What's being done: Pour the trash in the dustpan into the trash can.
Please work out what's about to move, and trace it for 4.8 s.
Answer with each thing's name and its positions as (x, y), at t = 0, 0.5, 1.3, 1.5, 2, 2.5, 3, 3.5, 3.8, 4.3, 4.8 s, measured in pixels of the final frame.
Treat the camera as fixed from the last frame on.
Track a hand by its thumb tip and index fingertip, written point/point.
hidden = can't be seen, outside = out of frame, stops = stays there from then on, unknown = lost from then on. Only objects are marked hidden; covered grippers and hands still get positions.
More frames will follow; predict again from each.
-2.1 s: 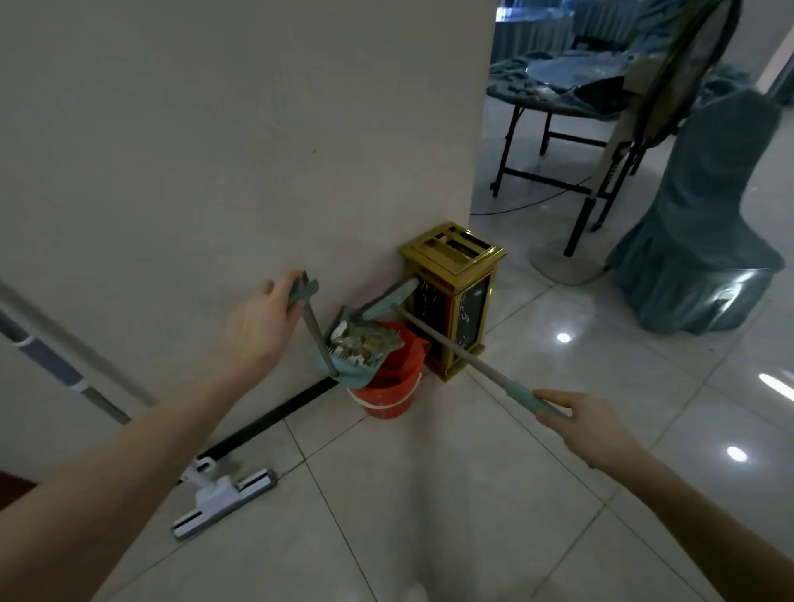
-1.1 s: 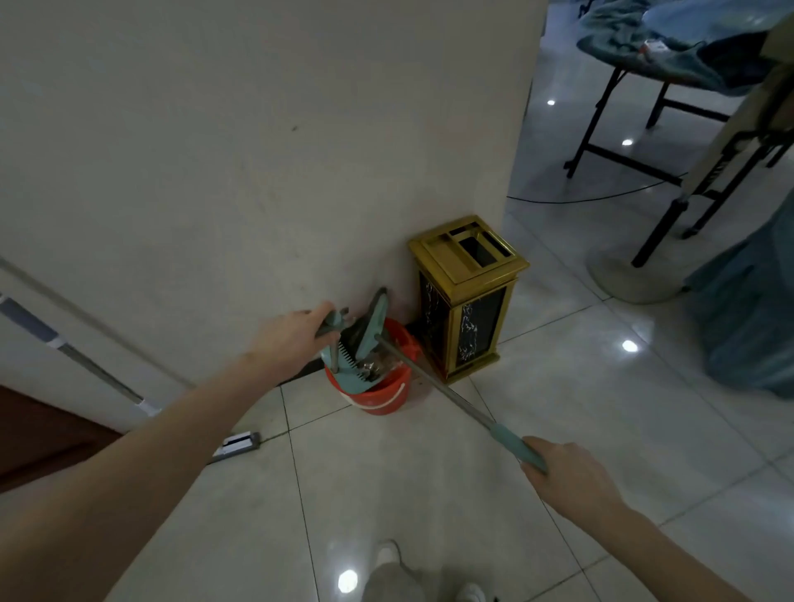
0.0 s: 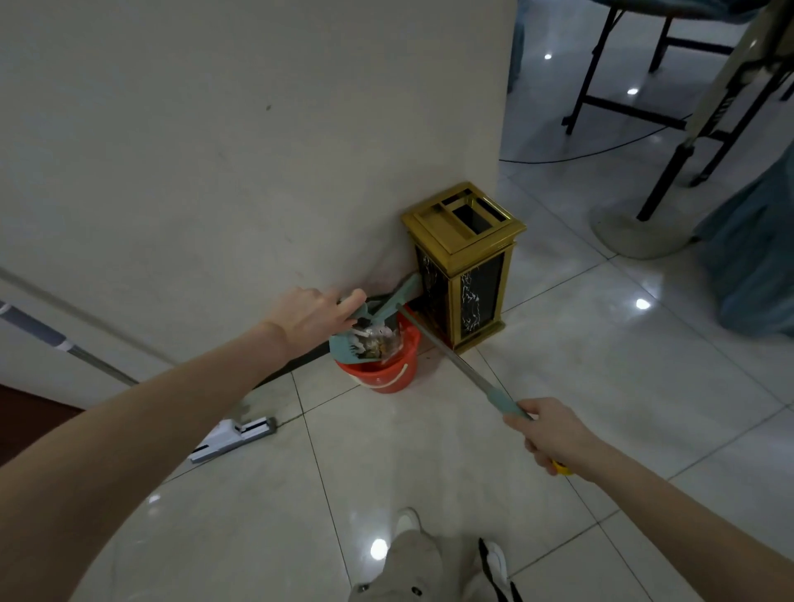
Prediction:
green long-handled dustpan: (351, 341) (362, 350) (364, 344) (365, 348) (379, 347) (379, 345) (370, 339) (375, 336) (367, 331) (368, 339) (370, 341)
green broom with metal handle: (447, 351) (440, 370) (458, 377) (455, 383) (452, 382) (471, 390) (471, 397) (458, 404) (443, 398) (448, 405) (450, 391)
pile of paper and plastic trash: (375, 341) (382, 350) (384, 362) (391, 363) (403, 356) (411, 366) (407, 374) (381, 357) stops
left hand: (359, 314)/(354, 292) (366, 329)/(366, 306) (346, 341)/(368, 327) (340, 336)/(362, 317) (358, 328)/(372, 306) (359, 326)/(375, 305) (354, 310)/(364, 291) (358, 319)/(368, 297) (351, 316)/(362, 294) (369, 309)/(371, 287) (356, 323)/(367, 307)
right hand: (507, 416)/(506, 412) (515, 441)/(512, 423) (539, 466)/(531, 438) (532, 480)/(524, 452) (528, 481)/(519, 459) (550, 494)/(540, 466) (546, 491)/(539, 459) (536, 500)/(527, 488) (509, 490)/(497, 481) (514, 494)/(510, 474) (514, 485)/(503, 472)

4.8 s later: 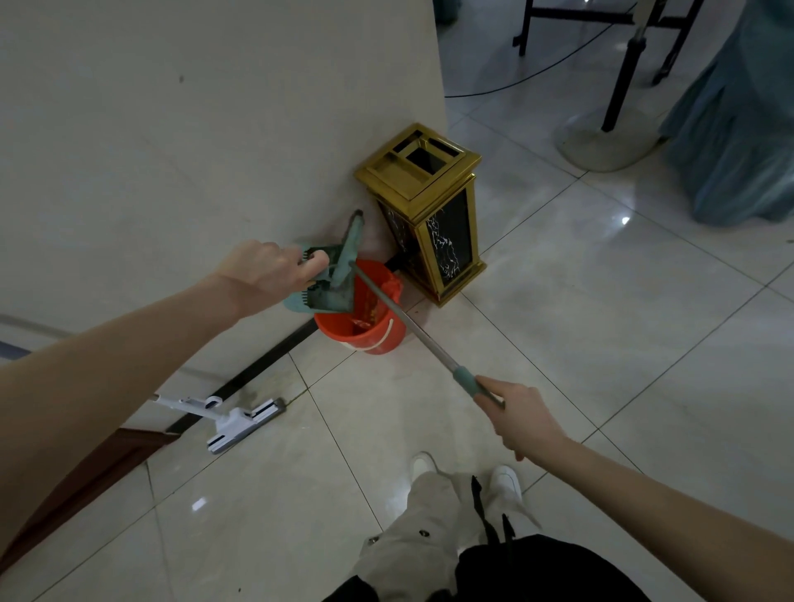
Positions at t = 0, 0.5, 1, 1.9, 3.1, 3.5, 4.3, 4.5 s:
green long-handled dustpan: (318, 288) (318, 279) (284, 308) (219, 391) (288, 355) (309, 362) (312, 368) (306, 366)
green broom with metal handle: (408, 321) (421, 315) (373, 307) (191, 422) (167, 305) (145, 294) (135, 282) (128, 278)
left hand: (300, 273)/(306, 254) (295, 265)/(288, 238) (199, 286)/(181, 259) (56, 416)/(36, 396) (160, 286)/(172, 275) (175, 279)/(195, 273) (191, 291)/(196, 274) (184, 275)/(180, 274)
right hand: (479, 394)/(470, 386) (491, 383)/(486, 375) (466, 362)/(446, 333) (261, 430)/(263, 415) (148, 260)/(162, 254) (144, 260)/(155, 251) (137, 250)/(143, 244) (128, 246)/(134, 240)

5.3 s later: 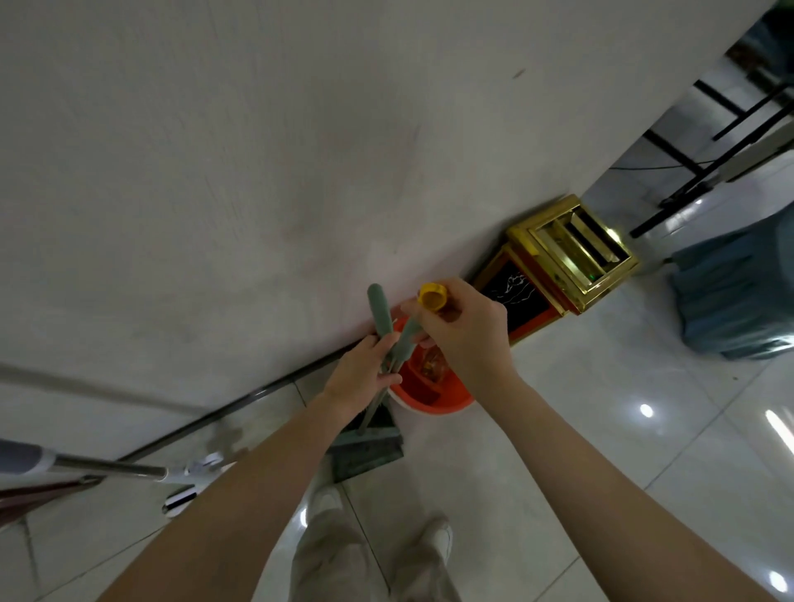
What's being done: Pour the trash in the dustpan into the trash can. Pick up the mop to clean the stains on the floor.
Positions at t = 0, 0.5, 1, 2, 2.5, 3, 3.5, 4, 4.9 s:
green long-handled dustpan: (366, 437) (371, 443) (340, 426) stops
green broom with metal handle: (390, 372) (400, 359) (382, 396) hidden hidden hidden hidden hidden outside
white sponge mop with steel pole: (22, 458) (22, 458) (22, 458) outside outside outside outside outside outside
left hand: (403, 376)/(400, 335) (407, 371)/(401, 336) (354, 386)/(340, 340) outside outside outside outside outside outside
right hand: (409, 301)/(424, 299) (411, 305)/(427, 300) (401, 322)/(409, 292) outside outside outside outside outside outside

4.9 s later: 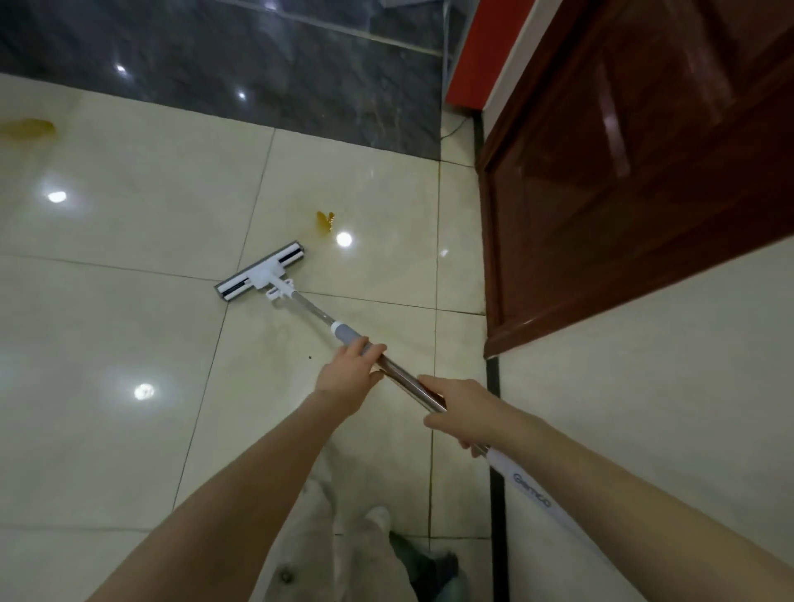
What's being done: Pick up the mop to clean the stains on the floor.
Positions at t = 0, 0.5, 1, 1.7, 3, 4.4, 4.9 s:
white sponge mop with steel pole: (352, 339) (320, 393) (258, 439) outside (287, 240) (299, 209) (277, 112)
left hand: (380, 370)/(382, 347) (337, 397)/(336, 387) (296, 440)/(290, 419) (334, 583)/(320, 536) (309, 264)/(301, 251) (318, 244)/(309, 235) (296, 155)/(293, 146)
right hand: (428, 415)/(415, 385) (371, 488)/(366, 455) (275, 594)/(287, 517) outside (278, 313)/(299, 293) (299, 289)/(317, 266) (269, 175)/(285, 156)

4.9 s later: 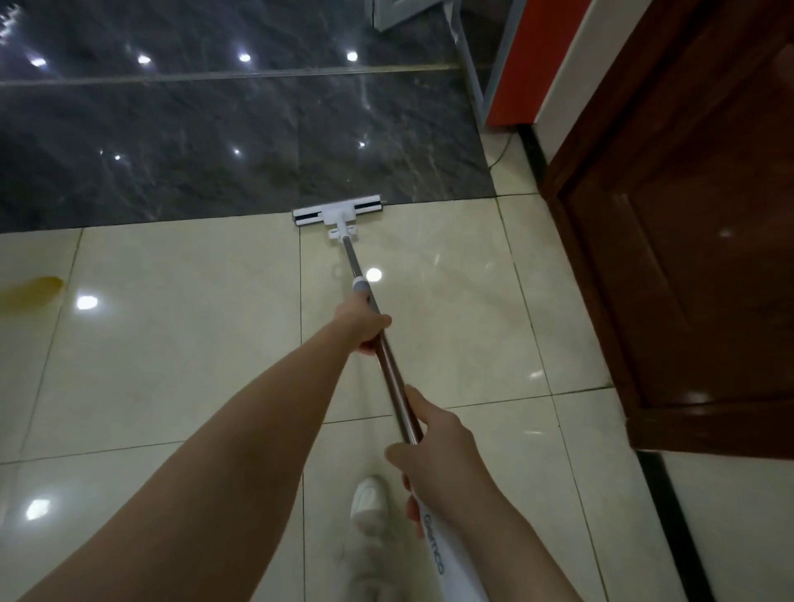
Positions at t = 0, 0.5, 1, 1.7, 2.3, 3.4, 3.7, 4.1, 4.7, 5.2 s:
white sponge mop with steel pole: (365, 294) (405, 439) outside (146, 417) (11, 313) (175, 483) (97, 439) outside outside outside
left hand: (387, 321)/(375, 303) (446, 458)/(409, 415) outside/(382, 590) (232, 409)/(209, 400) (78, 321)/(67, 320) (246, 455)/(225, 462) (178, 421)/(170, 428) (10, 336)/(9, 344) outside outside
right hand: (400, 444)/(403, 379) outside/(511, 580) outside (269, 556)/(183, 507) (65, 408)/(43, 375) (314, 583)/(278, 513) (201, 517)/(175, 467) outside outside outside

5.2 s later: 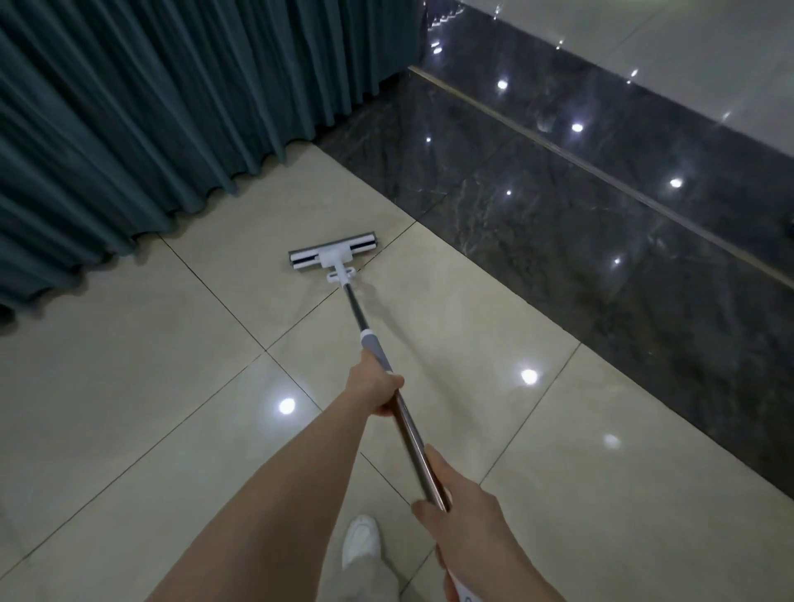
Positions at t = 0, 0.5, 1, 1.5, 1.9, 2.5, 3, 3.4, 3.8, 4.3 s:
white sponge mop with steel pole: (375, 349) (425, 452) (359, 282) (311, 150) (351, 179) (503, 378) (531, 548) outside outside outside
left hand: (399, 381)/(383, 369) (451, 467)/(432, 457) (381, 312)/(369, 305) (335, 181)/(325, 179) (375, 213)/(367, 208) (532, 418)/(511, 395) (578, 587)/(538, 514) outside outside outside
right hand: (421, 496)/(418, 431) outside/(496, 570) (392, 377)/(394, 330) (322, 192)/(321, 180) (376, 227)/(384, 209) (584, 528)/(577, 473) outside outside outside outside

